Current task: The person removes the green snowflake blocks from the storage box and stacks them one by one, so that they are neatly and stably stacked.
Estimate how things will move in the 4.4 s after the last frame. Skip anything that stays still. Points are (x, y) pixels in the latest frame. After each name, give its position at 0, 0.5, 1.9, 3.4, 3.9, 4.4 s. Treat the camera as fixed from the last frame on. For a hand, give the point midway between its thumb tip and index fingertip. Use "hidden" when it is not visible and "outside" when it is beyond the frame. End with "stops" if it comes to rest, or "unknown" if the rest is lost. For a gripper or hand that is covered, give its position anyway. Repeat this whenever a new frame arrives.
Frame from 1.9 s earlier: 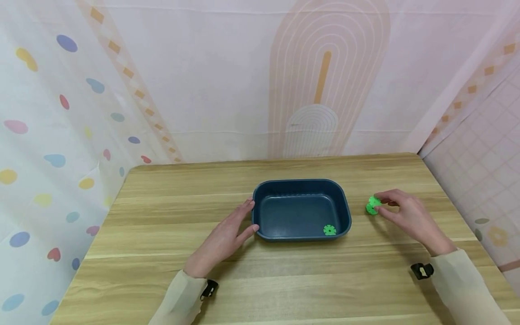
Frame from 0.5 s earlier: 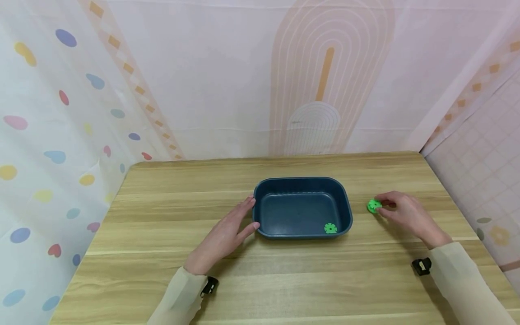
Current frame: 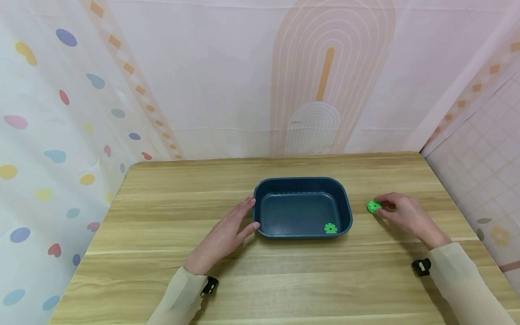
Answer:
green snowflake block: (331, 228) (331, 228) (331, 228) hidden hidden (307, 215)
right hand: (361, 206) (362, 204) (325, 214) (301, 225) (291, 223) (288, 217)

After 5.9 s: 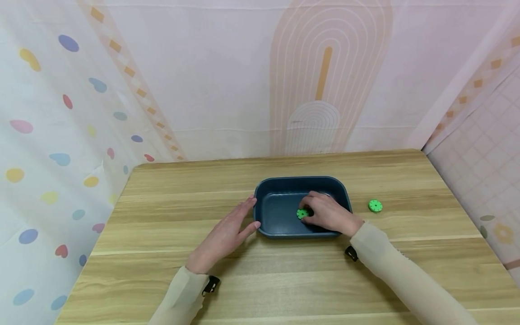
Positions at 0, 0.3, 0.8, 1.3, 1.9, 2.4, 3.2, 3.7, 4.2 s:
green snowflake block: (302, 214) (301, 213) (302, 209) (307, 208) (312, 206) (321, 205) (337, 202) (345, 201) (356, 200)
right hand: (288, 214) (287, 213) (288, 209) (292, 208) (298, 208) (306, 205) (323, 202) (331, 203) (341, 200)

